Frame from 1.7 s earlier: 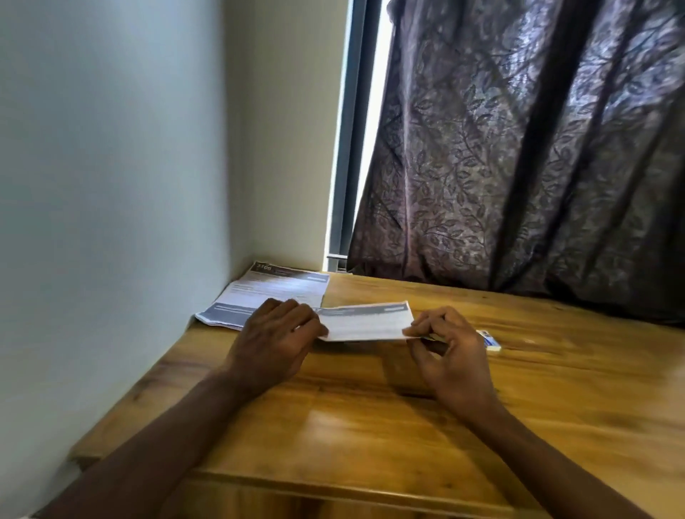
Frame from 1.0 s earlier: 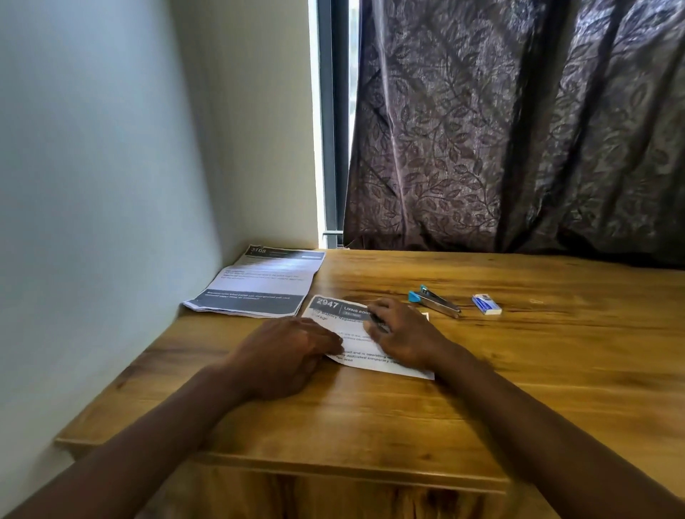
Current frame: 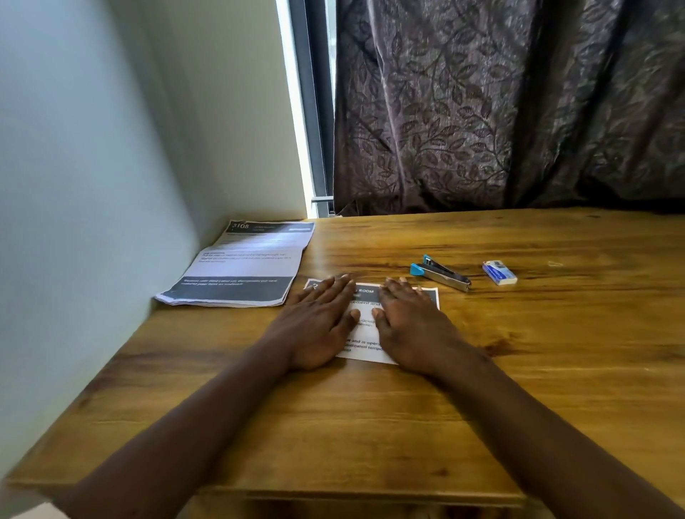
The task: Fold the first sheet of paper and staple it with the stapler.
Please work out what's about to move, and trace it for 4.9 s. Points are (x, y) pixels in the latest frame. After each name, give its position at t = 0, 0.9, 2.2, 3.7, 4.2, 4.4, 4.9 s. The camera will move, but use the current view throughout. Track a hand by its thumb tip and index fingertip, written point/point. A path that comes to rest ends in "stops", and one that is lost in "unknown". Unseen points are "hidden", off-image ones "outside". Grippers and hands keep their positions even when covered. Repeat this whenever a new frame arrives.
printed paper sheet 2947: (365, 321) (369, 321) (370, 327) (423, 345) (406, 323) stops
metal stapler with blue tips: (440, 274) (440, 274) (440, 274) (395, 224) (371, 227) (367, 223) (365, 238)
left hand: (357, 308)/(355, 275) (376, 342)/(353, 282) (328, 325)/(321, 283) (396, 231)/(398, 230) (376, 233)/(380, 238) (375, 230)/(374, 229) (368, 251)/(376, 242)
right hand: (372, 306)/(380, 277) (378, 332)/(401, 286) (352, 297)/(369, 279) (414, 293)/(420, 283) (383, 271)/(384, 268) (386, 269)/(381, 264) (384, 264)/(388, 257)

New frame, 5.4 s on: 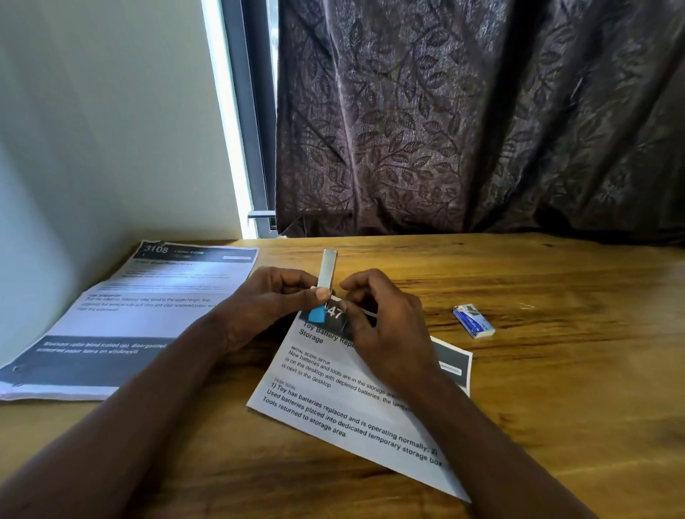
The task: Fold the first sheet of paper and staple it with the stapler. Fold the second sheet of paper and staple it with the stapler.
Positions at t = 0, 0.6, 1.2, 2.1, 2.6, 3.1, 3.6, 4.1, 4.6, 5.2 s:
printed paper sheet 2947: (362, 394) (359, 395) (363, 391) (359, 396) (384, 383) (405, 355) (377, 243) (403, 280) stops
metal stapler with blue tips: (323, 285) (317, 281) (317, 281) (290, 266) (306, 295) (304, 308) (301, 320) stops
left hand: (327, 290)/(323, 306) (319, 284)/(319, 302) (322, 286)/(320, 305) (287, 254)/(302, 271) (320, 299)/(299, 302) (331, 312)/(333, 315) (320, 236)/(319, 238) (358, 273)/(334, 251) (210, 324)/(202, 296) (175, 323)/(151, 294)
right hand: (341, 303)/(341, 285) (340, 312)/(334, 284) (342, 314)/(333, 283) (337, 316)/(325, 296) (370, 289)/(358, 268) (404, 271)/(404, 236) (382, 337)/(400, 295) (379, 340)/(392, 306) (355, 339)/(356, 304) (210, 273)/(235, 279)

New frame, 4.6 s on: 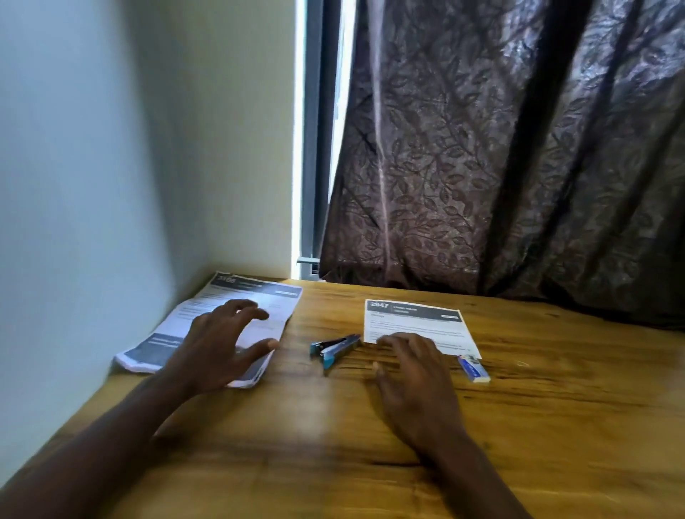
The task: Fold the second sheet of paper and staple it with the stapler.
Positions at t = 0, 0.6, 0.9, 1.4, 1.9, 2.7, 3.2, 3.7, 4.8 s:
printed paper sheet 3108: (219, 324) (214, 326) (215, 328) (223, 314) (234, 321) (383, 401) (401, 412) (408, 407) (395, 409)
left hand: (278, 337)/(268, 319) (243, 337)/(226, 313) (240, 336)/(222, 313) (244, 320)/(222, 290) (229, 308)/(216, 268) (346, 429)/(359, 421) (379, 447)/(386, 430) (425, 403)/(420, 369) (412, 426)/(401, 368)
right hand: (376, 363)/(378, 339) (272, 303)/(287, 310) (264, 319)/(295, 311) (283, 301)/(290, 300) (300, 271)/(282, 262) (464, 442)/(458, 425) (406, 396)/(409, 365) (415, 398)/(420, 361) (379, 342)/(378, 348)

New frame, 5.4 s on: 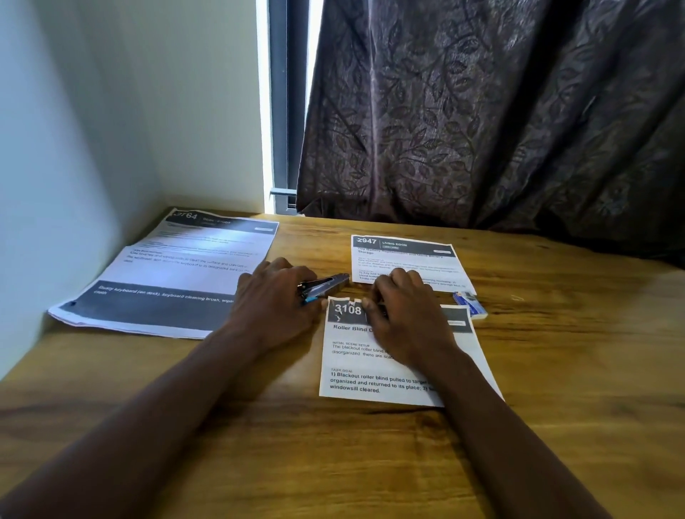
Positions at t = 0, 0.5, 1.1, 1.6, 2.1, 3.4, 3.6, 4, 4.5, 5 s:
printed paper sheet 3108: (401, 351) (405, 350) (406, 354) (404, 354) (394, 349) (382, 348) (381, 350) (379, 350) (397, 347) (403, 303)
metal stapler with blue tips: (321, 287) (301, 242) (321, 265) (324, 269) (328, 279) (325, 277) (324, 275) (312, 258) (313, 298) (296, 314)
left hand: (325, 300)/(314, 272) (302, 250)/(310, 253) (323, 268)/(327, 263) (328, 272)/(329, 272) (339, 281)/(335, 280) (338, 278)/(327, 280) (335, 278)/(326, 281) (317, 251)/(321, 264) (335, 297)/(324, 261) (336, 274)/(337, 284)
right hand: (364, 298)/(373, 296) (360, 292)/(376, 298) (355, 297)/(361, 298) (355, 300)/(358, 295) (359, 289)/(360, 286) (349, 296)/(365, 285) (348, 296)/(369, 281) (357, 278)/(345, 276) (379, 273)/(378, 269) (444, 249)/(442, 239)

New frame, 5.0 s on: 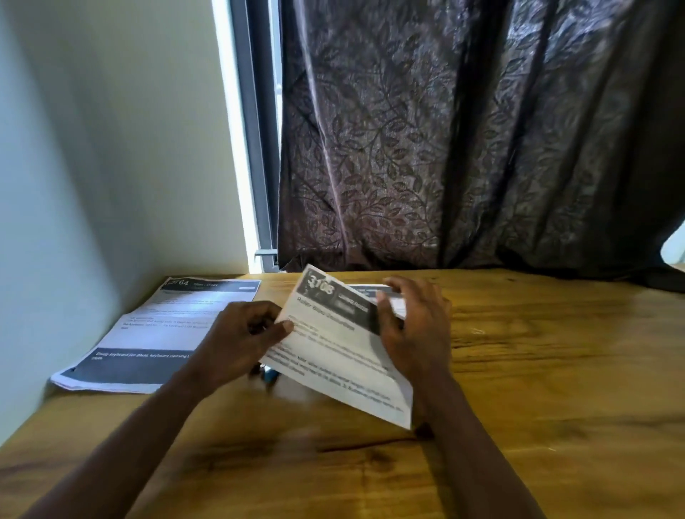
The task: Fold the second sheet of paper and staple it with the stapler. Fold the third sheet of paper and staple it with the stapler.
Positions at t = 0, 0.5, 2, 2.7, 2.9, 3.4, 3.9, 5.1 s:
printed paper sheet 3108: (345, 345) (370, 295) (370, 304) stops
printed paper sheet 2764: (166, 333) (166, 333) (166, 333) (175, 336) (171, 335) (192, 319) (203, 265) (348, 389)
left hand: (291, 324)/(292, 333) (335, 283)/(330, 286) (346, 292)/(326, 273) (189, 312)/(169, 295) (180, 311)/(155, 296) (183, 315)/(154, 298) (182, 295)/(116, 242) (312, 421)/(327, 379)
right hand: (383, 293)/(387, 285) (415, 314)/(424, 305) (384, 306)/(390, 296) (219, 304)/(247, 304) (211, 312)/(248, 295) (236, 276)/(240, 276) (267, 262)/(266, 245) (339, 384)/(350, 350)

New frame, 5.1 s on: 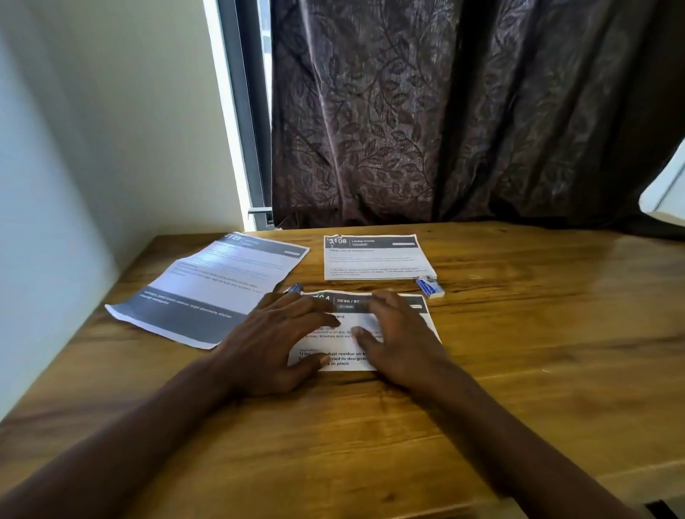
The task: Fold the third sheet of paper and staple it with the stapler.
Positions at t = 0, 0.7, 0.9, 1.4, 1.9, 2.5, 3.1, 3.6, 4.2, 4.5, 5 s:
metal stapler with blue tips: (293, 290) (293, 290) (293, 290) (293, 290) (293, 290) (293, 290) (278, 300) (269, 266) (273, 283) (282, 293) (289, 304)
left hand: (329, 359)/(340, 322) (330, 359)/(342, 303) (330, 359)/(342, 303) (326, 359)/(341, 303) (328, 360)/(342, 305) (311, 360)/(327, 310) (293, 304)/(285, 277) (263, 269)/(273, 256) (270, 282)/(275, 277) (278, 292)/(280, 284) (290, 305)/(300, 290)
right hand: (351, 326)/(359, 296) (360, 333)/(385, 295) (375, 345)/(397, 305) (383, 359)/(400, 314) (404, 329)/(396, 305) (353, 326)/(362, 294) (311, 305)/(323, 294) (316, 298)/(313, 284) (320, 285)/(317, 281) (319, 283)/(320, 279) (317, 286)/(313, 277)

